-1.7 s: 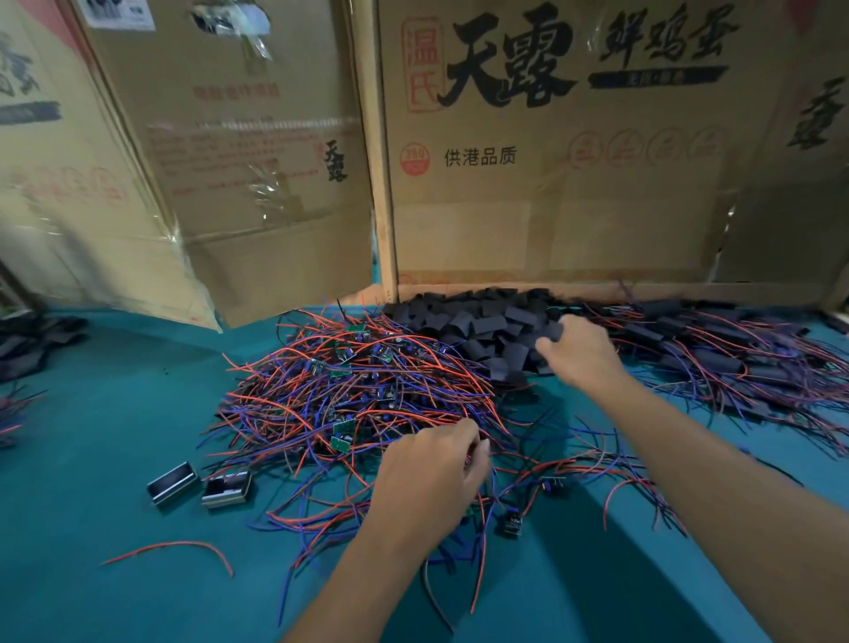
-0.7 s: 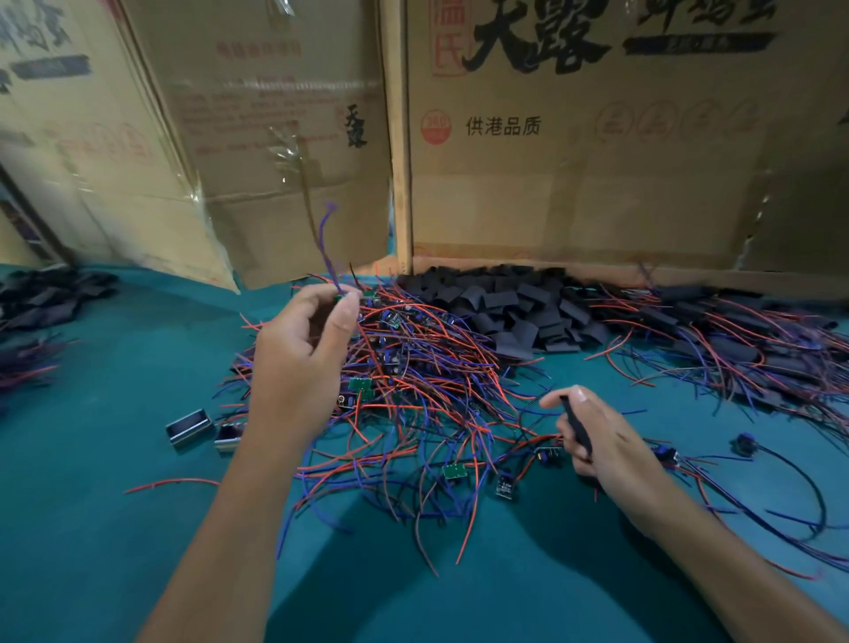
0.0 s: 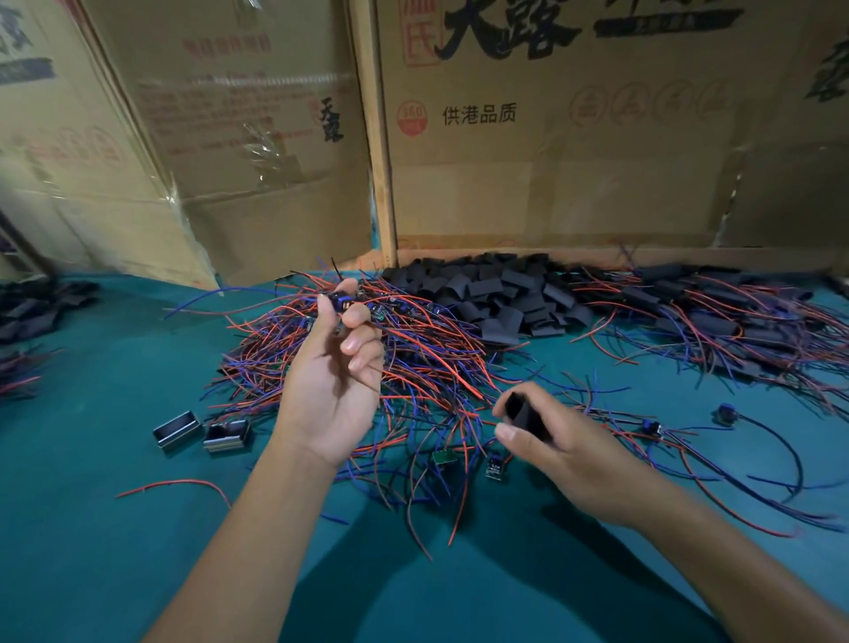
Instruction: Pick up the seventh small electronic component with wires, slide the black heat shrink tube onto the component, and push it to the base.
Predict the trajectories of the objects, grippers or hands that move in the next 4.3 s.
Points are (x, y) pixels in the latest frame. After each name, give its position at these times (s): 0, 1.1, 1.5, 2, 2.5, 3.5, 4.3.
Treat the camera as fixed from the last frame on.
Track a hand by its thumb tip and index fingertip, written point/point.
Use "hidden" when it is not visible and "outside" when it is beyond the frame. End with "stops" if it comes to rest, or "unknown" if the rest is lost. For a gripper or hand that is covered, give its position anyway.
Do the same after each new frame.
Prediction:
black heat shrink tube: (525, 416) (491, 467) (495, 458) (498, 459) (529, 412) (531, 410) hidden
small circuit board with wires: (342, 304) (362, 306) (366, 308) (386, 315) (504, 380) (509, 402) hidden
left hand: (334, 299)/(356, 293) (354, 306)/(381, 298) (360, 302)/(393, 292) (378, 306)/(414, 299) (492, 374)/(499, 359) (505, 396)/(513, 407) (461, 376)/(441, 400)
right hand: (497, 429)/(500, 425) (486, 445)/(423, 443) (490, 426)/(426, 449) (490, 429)/(432, 449) (496, 430)/(507, 410) (514, 418)/(502, 375) (525, 312)/(533, 293)

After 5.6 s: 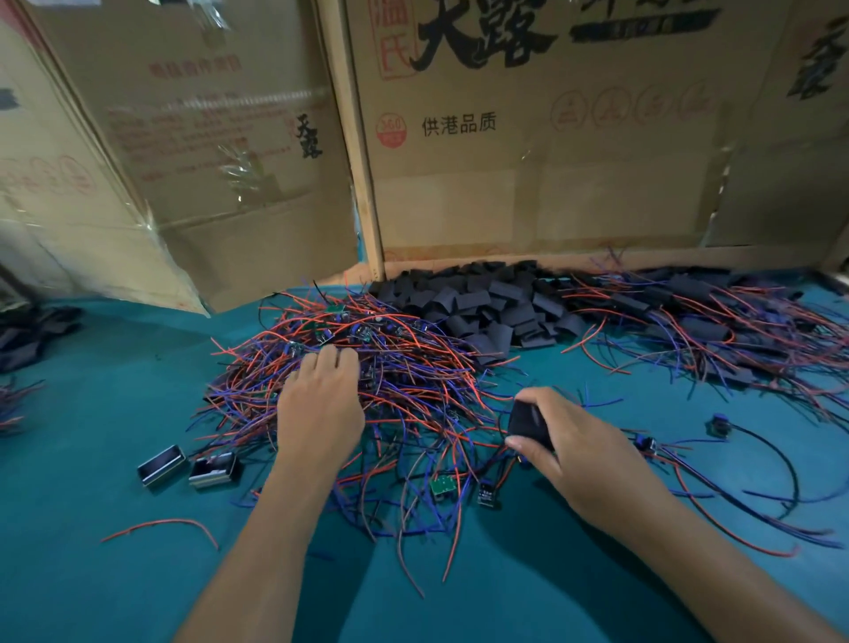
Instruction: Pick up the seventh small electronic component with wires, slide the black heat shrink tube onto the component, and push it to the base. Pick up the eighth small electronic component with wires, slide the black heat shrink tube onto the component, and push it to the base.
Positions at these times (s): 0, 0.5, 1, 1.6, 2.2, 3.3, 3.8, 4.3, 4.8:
black heat shrink tube: (528, 424) (525, 425) (531, 421) (524, 440) (570, 387) (562, 458) (555, 461) (574, 439) (544, 469)
small circuit board with wires: hidden (336, 391) (343, 344) (359, 377) (396, 325) (405, 383) (414, 381) (428, 383) (415, 376)
left hand: (335, 391)/(344, 377) (340, 393)/(331, 377) (351, 334)/(327, 342) (374, 371)/(349, 376) (362, 307)/(401, 330) (374, 362)/(416, 380) (379, 361)/(422, 377) (392, 363)/(434, 383) (382, 359)/(425, 375)
right hand: (509, 439)/(515, 404) (503, 440)/(509, 399) (511, 429)/(521, 396) (493, 441)/(509, 414) (544, 400)/(552, 372) (533, 458)/(566, 445) (521, 465)/(560, 452) (538, 444)/(584, 436) (516, 475)/(548, 466)

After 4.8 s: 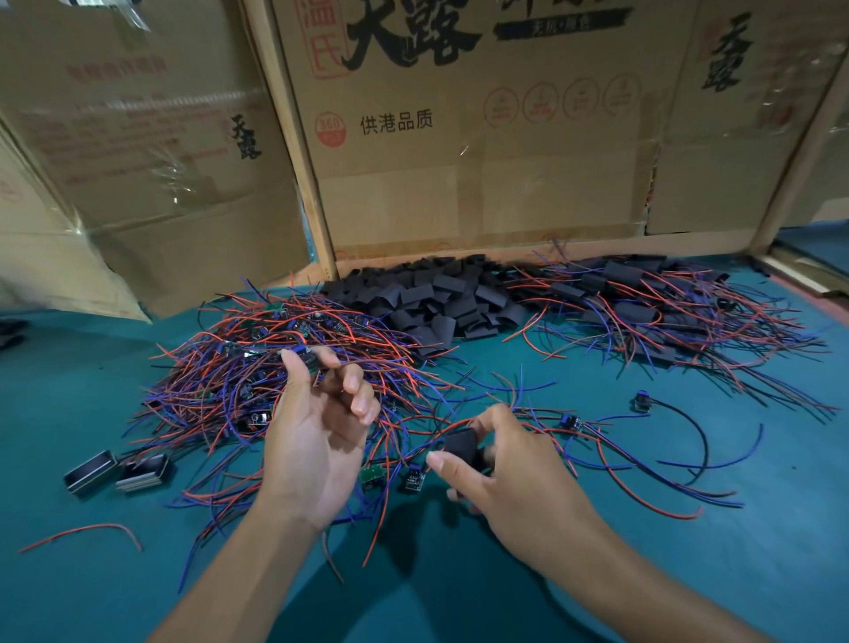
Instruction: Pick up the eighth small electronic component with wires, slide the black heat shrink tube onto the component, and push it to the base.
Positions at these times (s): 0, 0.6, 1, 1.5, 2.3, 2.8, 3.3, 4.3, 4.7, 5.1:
black heat shrink tube: (458, 448) (480, 428) (486, 420) (471, 422) (473, 421) (472, 421) (505, 395) hidden hidden hidden
small circuit board with wires: (309, 359) (330, 365) (340, 368) (424, 399) (441, 413) (453, 420) (495, 392) hidden hidden hidden
black heat shrink tube: hidden hidden hidden hidden hidden hidden hidden (480, 293) (522, 381) (512, 375)
left hand: (293, 348)/(336, 362) (315, 350)/(358, 376) (326, 354)/(369, 378) (418, 396)/(448, 395) (449, 424)/(439, 417) (450, 422)/(450, 421) (441, 437)/(444, 413) (380, 395)/(379, 407) (313, 363)/(324, 379) (297, 388)/(291, 362)
right hand: (428, 455)/(465, 446) (445, 432)/(489, 426) (450, 425)/(493, 406) (443, 435)/(445, 389) (445, 439)/(447, 407) (455, 429)/(454, 411) (491, 399)/(499, 392) (472, 293)/(472, 306) (528, 364)/(505, 377) (525, 360)/(494, 372)

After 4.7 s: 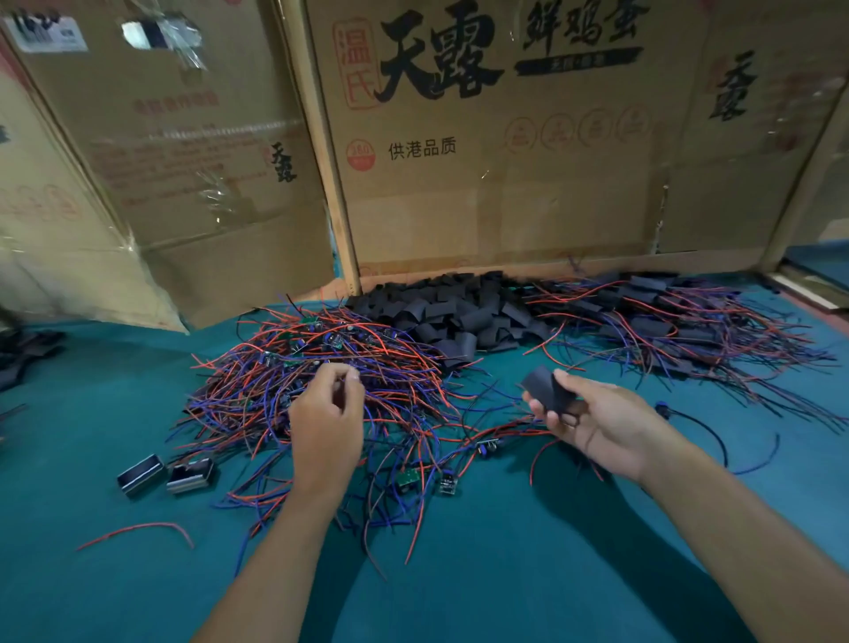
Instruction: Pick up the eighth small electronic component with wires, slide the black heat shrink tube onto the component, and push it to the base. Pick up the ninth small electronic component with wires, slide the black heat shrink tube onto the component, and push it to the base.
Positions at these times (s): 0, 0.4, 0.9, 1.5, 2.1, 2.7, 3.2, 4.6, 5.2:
black heat shrink tube: (548, 391) (538, 385) (498, 421) (496, 467) (490, 440) (470, 419) (491, 382) (535, 378) (539, 383)
small circuit board with wires: hidden (331, 382) (340, 368) (382, 401) (370, 377) (384, 391) (413, 422) (385, 412) (398, 426)
left hand: (353, 373)/(363, 387) (333, 397)/(327, 372) (342, 376)/(332, 361) (393, 408)/(385, 397) (381, 363)/(374, 339) (383, 366)/(392, 348) (455, 407)/(455, 384) (422, 401)/(414, 424) (435, 422)/(427, 449)
right hand: (553, 375)/(532, 387) (552, 371)/(521, 383) (506, 423)/(491, 413) (488, 476)/(480, 437) (485, 459)/(481, 430) (464, 448)/(459, 411) (491, 398)/(464, 379) (538, 396)/(520, 361) (545, 392)/(518, 364)

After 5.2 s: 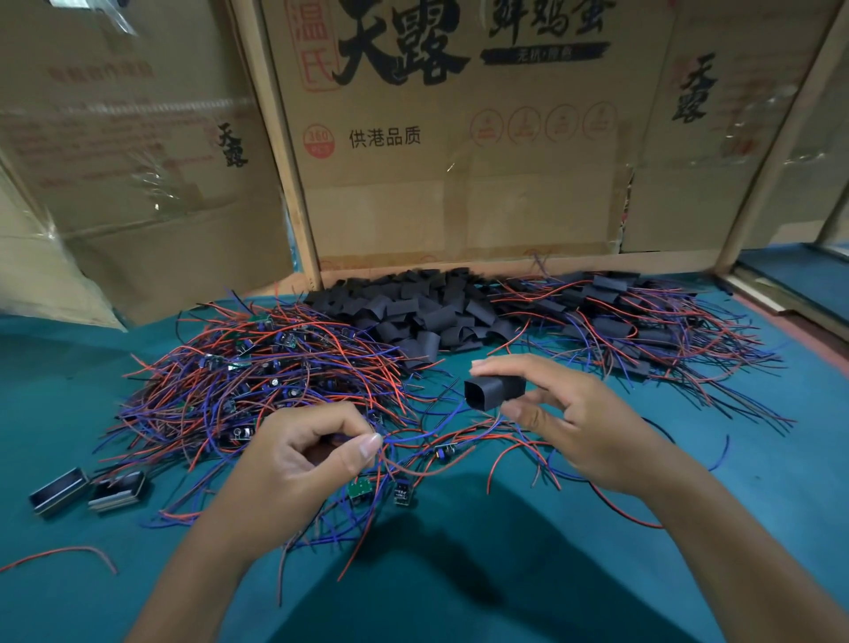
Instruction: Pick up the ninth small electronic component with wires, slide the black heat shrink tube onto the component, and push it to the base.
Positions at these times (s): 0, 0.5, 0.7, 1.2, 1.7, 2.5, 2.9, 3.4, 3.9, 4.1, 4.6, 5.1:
black heat shrink tube: (494, 391) (489, 411) (485, 413) (485, 424) (469, 439) (467, 431) (492, 425) (468, 453) (465, 444) stops
small circuit board with wires: (338, 441) (334, 434) (332, 432) (330, 433) (355, 435) (401, 450) (424, 435) (434, 456) (437, 445) (438, 442) (444, 439) (447, 442)
left hand: (379, 438)/(371, 466) (377, 431)/(364, 460) (376, 428)/(361, 456) (375, 426)/(355, 453) (395, 430)/(374, 458) (429, 476)/(433, 419) (426, 450)/(420, 433) (445, 465)/(438, 455) (440, 447)/(439, 441) (436, 451)/(438, 439) (433, 442)/(447, 437) (441, 458)/(460, 442)
right hand: (500, 401)/(472, 371) (499, 413)/(464, 389) (496, 415)/(462, 391) (496, 427)/(463, 396) (476, 450)/(449, 410) (460, 453)/(454, 427) (487, 445)/(482, 423) (468, 463)/(460, 437) (461, 464)/(459, 438) (464, 461)/(459, 431) (461, 459)/(459, 431) (461, 456)/(454, 439)

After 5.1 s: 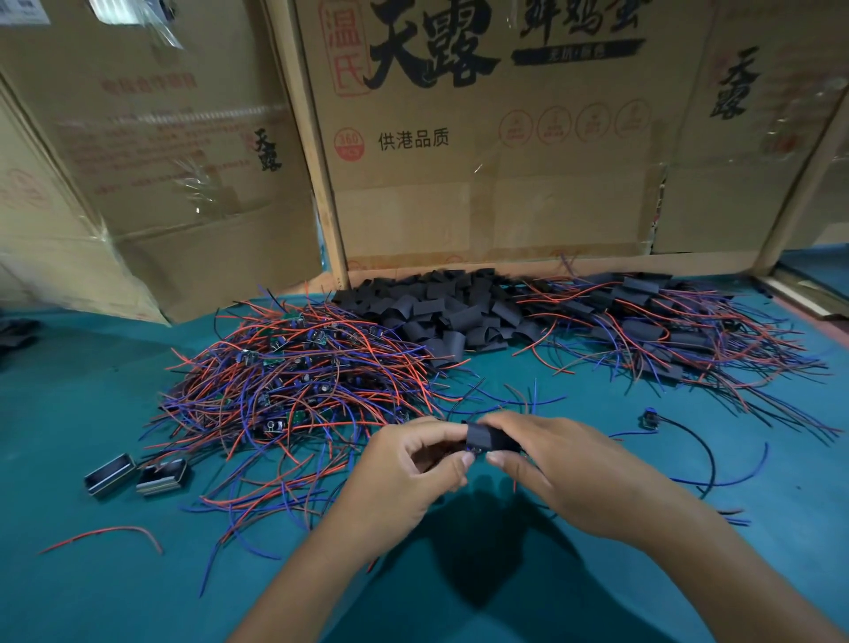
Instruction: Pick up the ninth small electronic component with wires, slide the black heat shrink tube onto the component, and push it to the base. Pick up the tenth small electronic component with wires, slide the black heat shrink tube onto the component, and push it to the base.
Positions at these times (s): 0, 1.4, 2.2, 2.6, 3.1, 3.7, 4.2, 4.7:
black heat shrink tube: hidden hidden (471, 444) (471, 433) (459, 444) (462, 445) (492, 417) (533, 394)
small circuit board with wires: hidden hidden hidden hidden hidden hidden (304, 282) (372, 387)
left hand: (469, 456)/(489, 440) (349, 389)/(356, 406) (491, 481)/(473, 410) (298, 302)/(304, 289) (308, 313)/(293, 318) (317, 330)/(299, 315) (324, 271)/(323, 291) (376, 374)/(392, 363)
right hand: (490, 455)/(482, 438) (462, 321)/(473, 305) (460, 417)/(445, 446) (461, 421)/(450, 432) (447, 431)/(440, 436) (447, 432)/(440, 439) (479, 404)/(470, 410) (504, 388)/(507, 388)

